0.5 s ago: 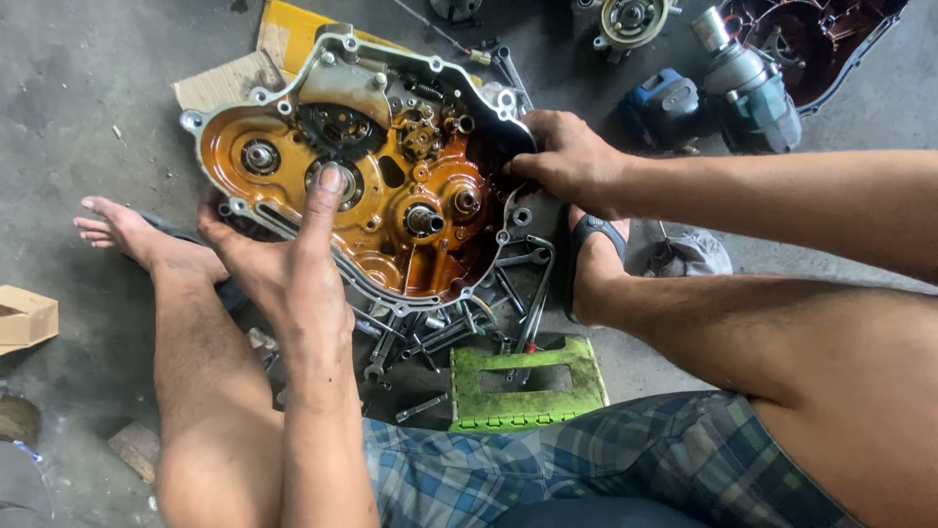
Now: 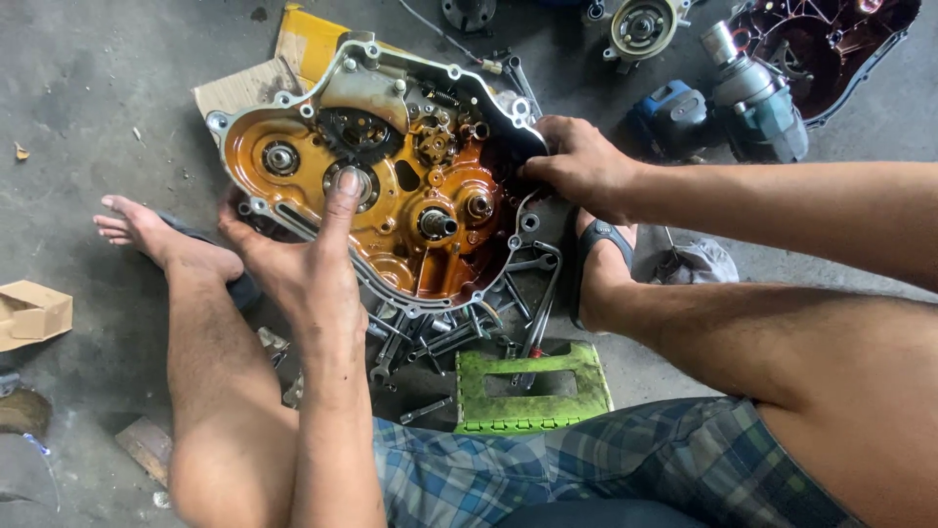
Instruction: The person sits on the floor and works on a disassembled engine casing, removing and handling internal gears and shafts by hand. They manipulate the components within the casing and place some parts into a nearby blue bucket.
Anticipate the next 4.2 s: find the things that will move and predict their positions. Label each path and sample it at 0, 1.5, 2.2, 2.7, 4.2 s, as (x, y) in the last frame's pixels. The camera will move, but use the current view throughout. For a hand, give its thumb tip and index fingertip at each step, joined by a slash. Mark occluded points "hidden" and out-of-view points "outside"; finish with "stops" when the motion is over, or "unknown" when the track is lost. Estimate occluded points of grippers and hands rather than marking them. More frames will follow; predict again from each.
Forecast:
metal engine crankcase: (388, 179) (414, 178) (419, 159) (404, 143) (376, 108)
left hand: (349, 182)/(240, 167) (375, 180)/(273, 160) (371, 162)/(219, 94) (285, 146)/(214, 110) (209, 222)/(244, 154)
right hand: (525, 167)/(518, 150) (544, 77)/(506, 130) (542, 115)/(530, 120) (545, 115)/(513, 60) (497, 189)/(488, 79)

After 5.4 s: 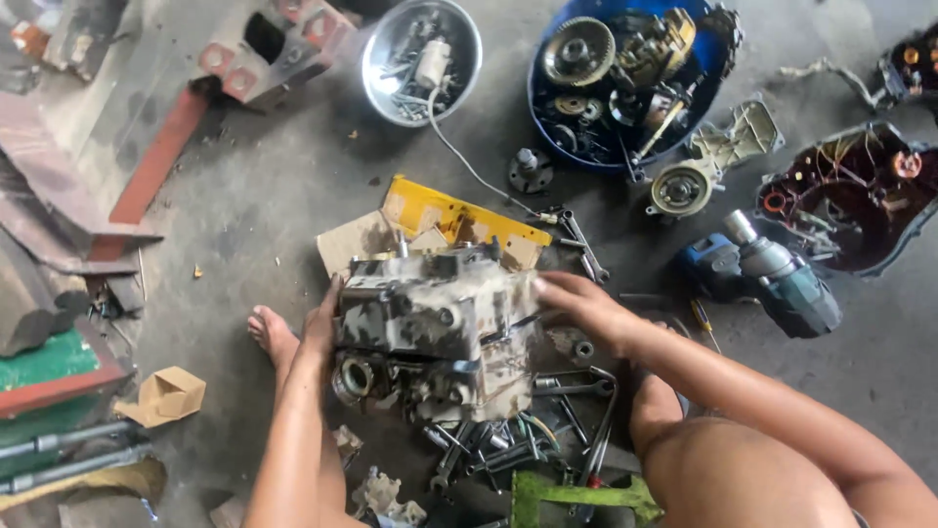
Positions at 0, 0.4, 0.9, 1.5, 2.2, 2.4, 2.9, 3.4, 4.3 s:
metal engine crankcase: (437, 334) (437, 335) (436, 350) (354, 321) (391, 316) (389, 313) (382, 347) (396, 337) (392, 341)
left hand: (334, 283)/(354, 298) (343, 281)/(350, 294) (308, 290)/(294, 295) (308, 291)/(291, 294) (315, 315)/(319, 314) (290, 308)/(300, 305) (298, 397)/(314, 387) (292, 362)/(316, 350) (326, 364)/(340, 357)
right hand: (544, 286)/(538, 276) (515, 324)/(513, 278) (516, 336)/(512, 269) (437, 322)/(422, 212) (472, 310)/(449, 234) (475, 310)/(450, 239) (452, 315)/(415, 242) (456, 278)/(468, 293) (412, 321)/(439, 303)

